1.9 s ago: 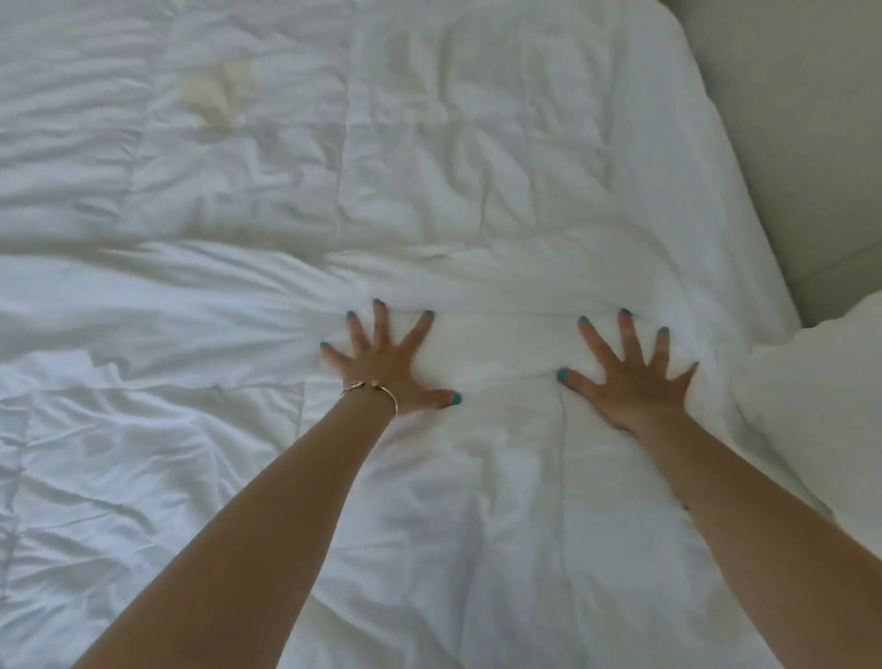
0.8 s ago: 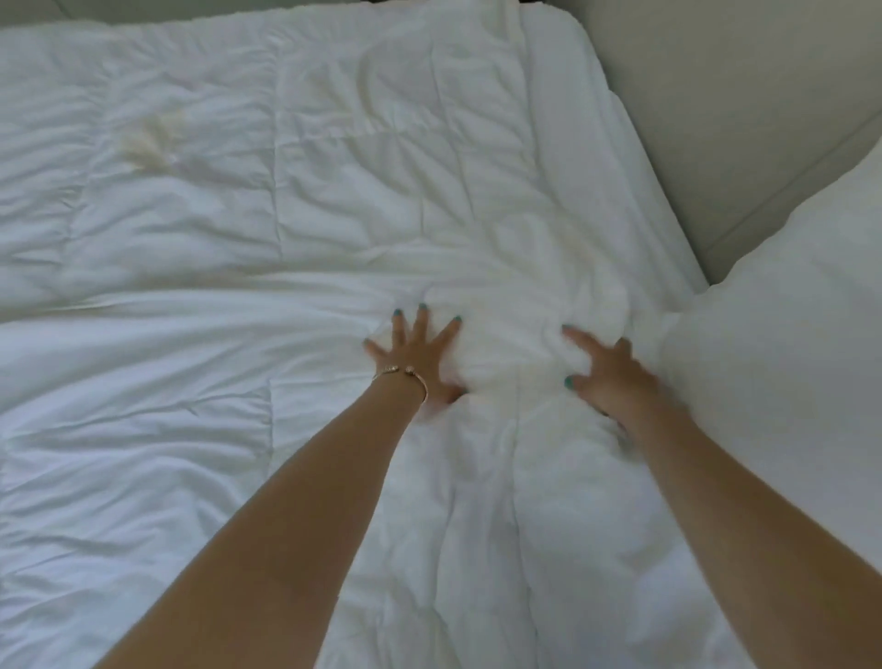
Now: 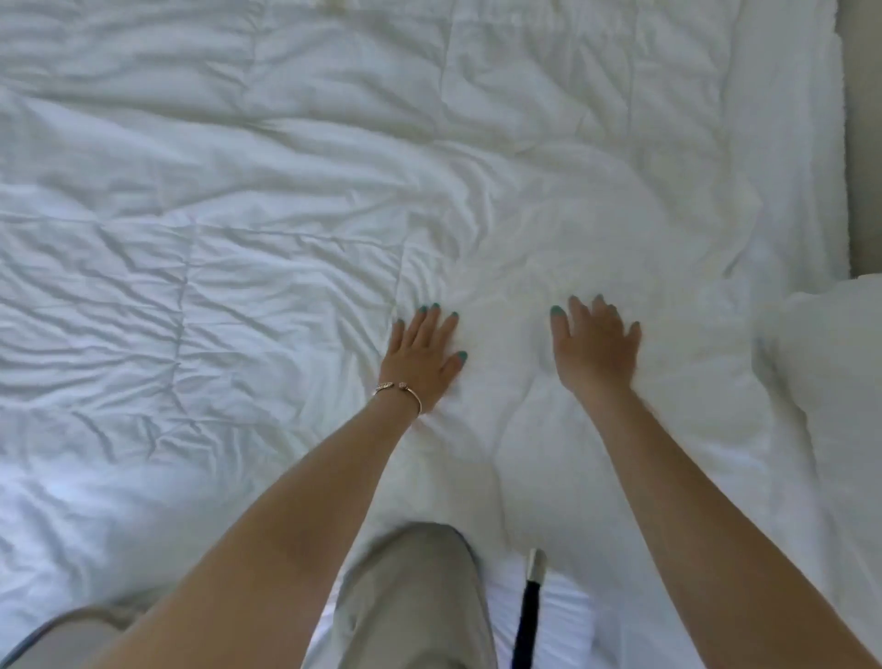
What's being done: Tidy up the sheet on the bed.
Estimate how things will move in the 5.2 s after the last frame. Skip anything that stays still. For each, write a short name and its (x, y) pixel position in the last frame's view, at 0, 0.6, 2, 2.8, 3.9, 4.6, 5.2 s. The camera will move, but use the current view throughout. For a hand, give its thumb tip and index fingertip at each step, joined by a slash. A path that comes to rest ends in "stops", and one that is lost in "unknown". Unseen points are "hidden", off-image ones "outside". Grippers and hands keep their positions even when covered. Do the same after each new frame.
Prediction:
left hand: (460, 353)/(451, 308) (163, 509)/(185, 454) (181, 444)/(125, 374) (173, 453)/(130, 381) outside outside outside
right hand: (560, 317)/(576, 299) (298, 502)/(343, 458) (207, 459)/(275, 392) (210, 465)/(263, 404) outside outside outside

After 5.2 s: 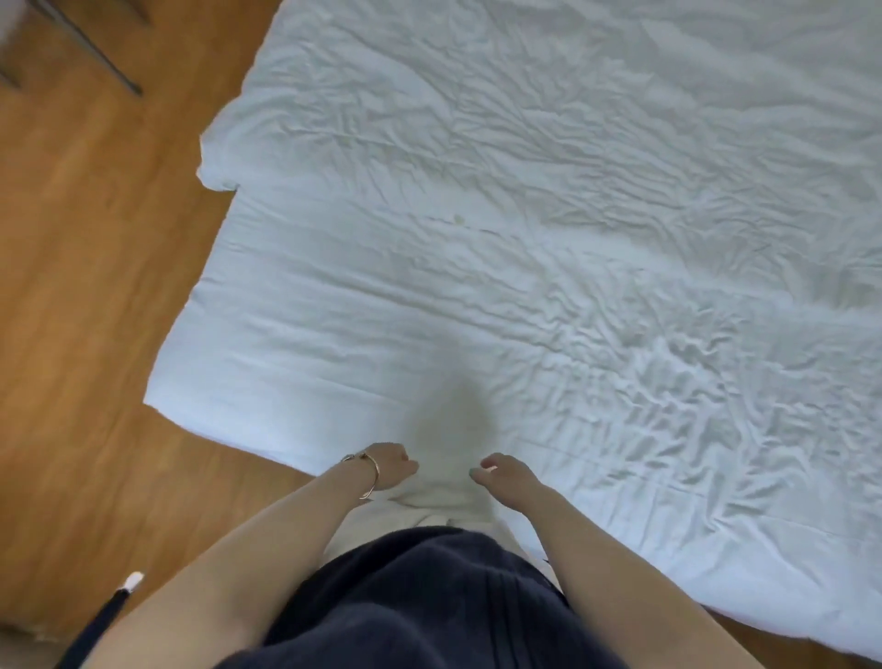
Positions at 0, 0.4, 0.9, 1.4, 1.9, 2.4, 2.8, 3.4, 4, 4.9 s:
white quilt: (606, 110) (606, 110) (606, 110) (606, 110) (606, 110) (606, 110) (606, 110) outside outside outside
left hand: (412, 461)/(399, 472) (321, 480)/(313, 483) (84, 437)/(90, 440) outside outside/(3, 109) outside outside outside outside outside
right hand: (472, 471)/(485, 464) (395, 457)/(413, 457) (168, 423)/(206, 424) (27, 319)/(40, 331) (27, 84)/(74, 101) outside outside outside (338, 10)/(369, 22) (308, 72)/(337, 87)

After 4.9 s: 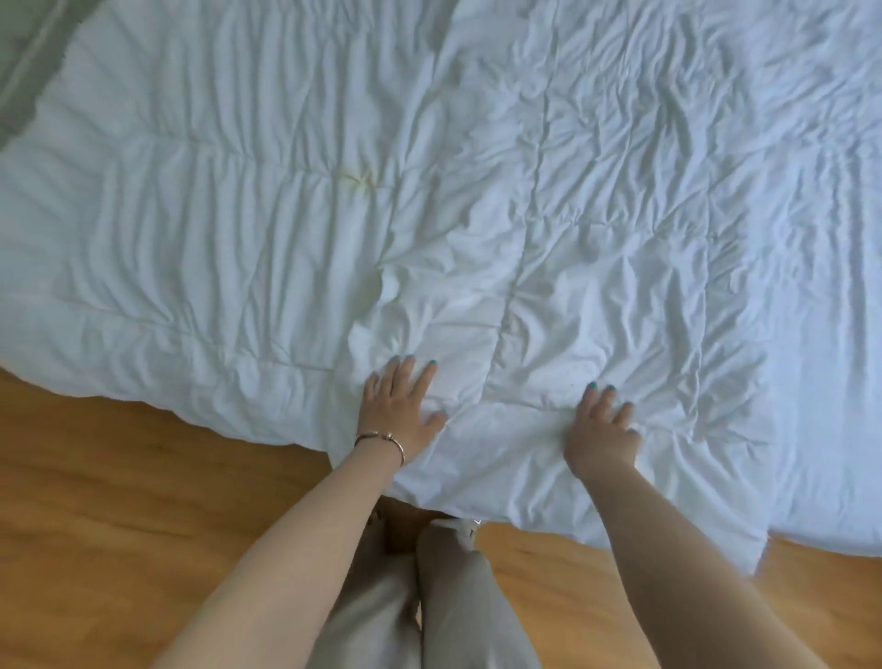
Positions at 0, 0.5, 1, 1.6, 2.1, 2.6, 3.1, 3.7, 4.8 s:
white quilt: (427, 193) (343, 116) (217, 110) (54, 31) outside outside (255, 88) (563, 263) (599, 365)
left hand: (443, 410)/(432, 360) (154, 422)/(177, 393) outside outside outside outside (149, 174)/(188, 173) (727, 297)/(753, 305) (821, 312)/(802, 306)
right hand: (578, 429)/(599, 384) (184, 398)/(208, 356) outside/(7, 232) outside outside outside (128, 356)/(135, 304) (677, 465)/(737, 454) (751, 532)/(745, 537)

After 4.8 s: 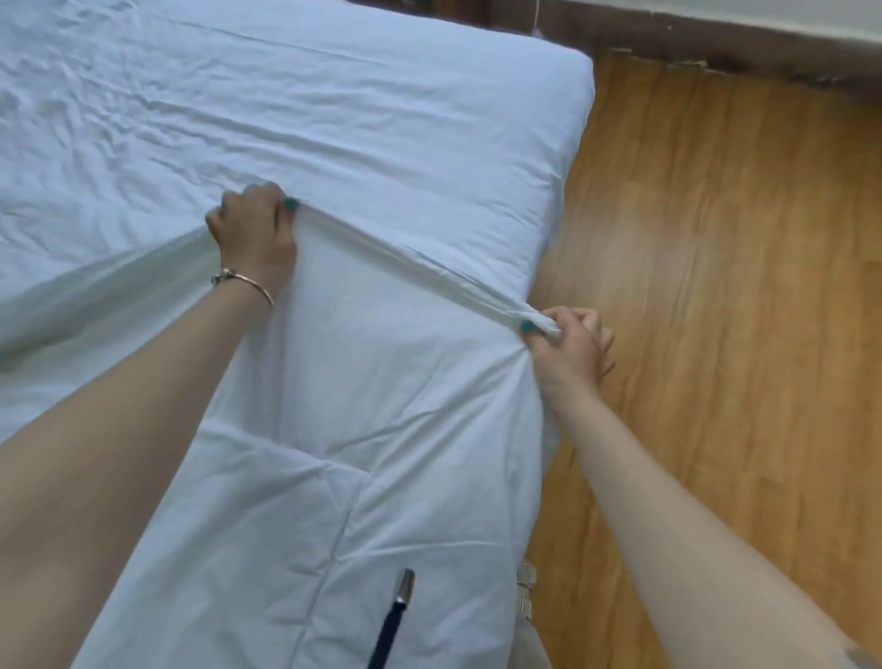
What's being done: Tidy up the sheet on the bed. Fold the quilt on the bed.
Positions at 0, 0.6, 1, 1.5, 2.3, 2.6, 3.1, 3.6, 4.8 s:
white quilt: (317, 455) (176, 540) (163, 570) outside stops
left hand: (278, 212)/(275, 221) (419, 556)/(381, 507) outside outside outside outside unknown
right hand: (526, 322)/(533, 327) (441, 504)/(435, 453) (433, 575)/(389, 530) outside outside outside outside outside outside

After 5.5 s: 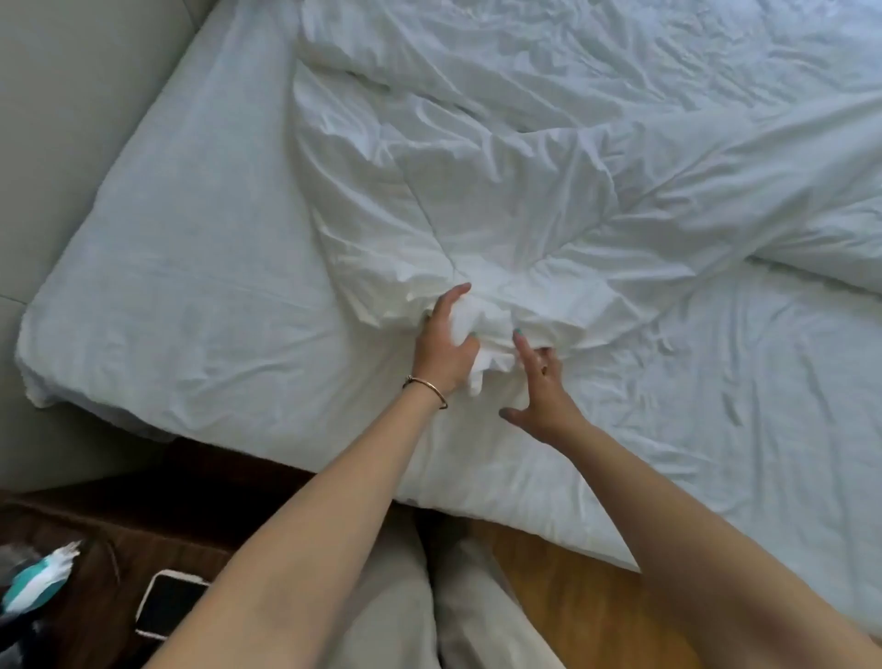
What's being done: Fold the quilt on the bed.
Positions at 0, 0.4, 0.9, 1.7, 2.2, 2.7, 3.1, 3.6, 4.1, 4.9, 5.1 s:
white quilt: (579, 179) (600, 127) (607, 74) (547, 60) (544, 58) (555, 62) (598, 75) (684, 113) (668, 93) (677, 89) (677, 95)
left hand: (464, 340)/(465, 287) (433, 193)/(427, 106) outside (522, 70)/outside (516, 63)/(515, 19) (514, 65)/(515, 22) (523, 32)/(513, 0) (635, 80)/(623, 70) outside outside (674, 18)/outside
right hand: (500, 410)/(519, 331) (517, 228)/(543, 161) outside (543, 73)/(552, 52) (544, 70)/(553, 49) (542, 69)/(550, 55) (557, 55)/(561, 26) (734, 130)/(718, 120) outside (716, 38)/(744, 18) (711, 43)/(726, 31)

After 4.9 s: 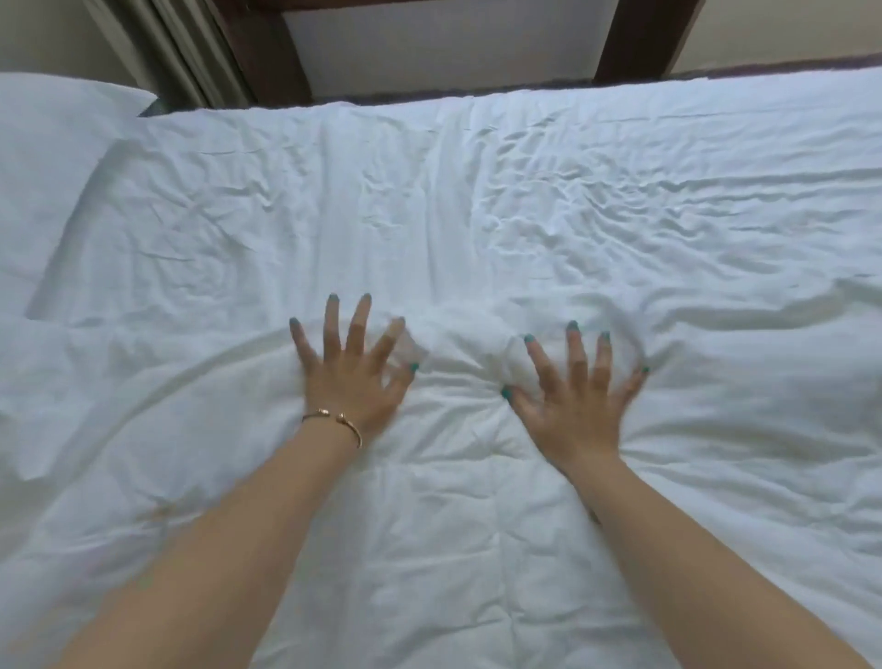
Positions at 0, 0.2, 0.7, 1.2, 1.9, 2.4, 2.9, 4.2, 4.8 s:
white quilt: (482, 483) (489, 475) (457, 486) (169, 583) (45, 574) (145, 552) (90, 622) outside outside
left hand: (407, 371)/(392, 315) (423, 379)/(405, 339) (423, 365)/(406, 327) (77, 427)/(78, 362) outside (28, 406)/(15, 338) (22, 535)/(25, 476) outside outside
right hand: (505, 393)/(537, 338) (506, 384)/(525, 344) (505, 371)/(528, 329) (115, 450)/(139, 360) (112, 388)/(98, 292) (114, 452)/(149, 386) (84, 586)/(116, 518) outside outside

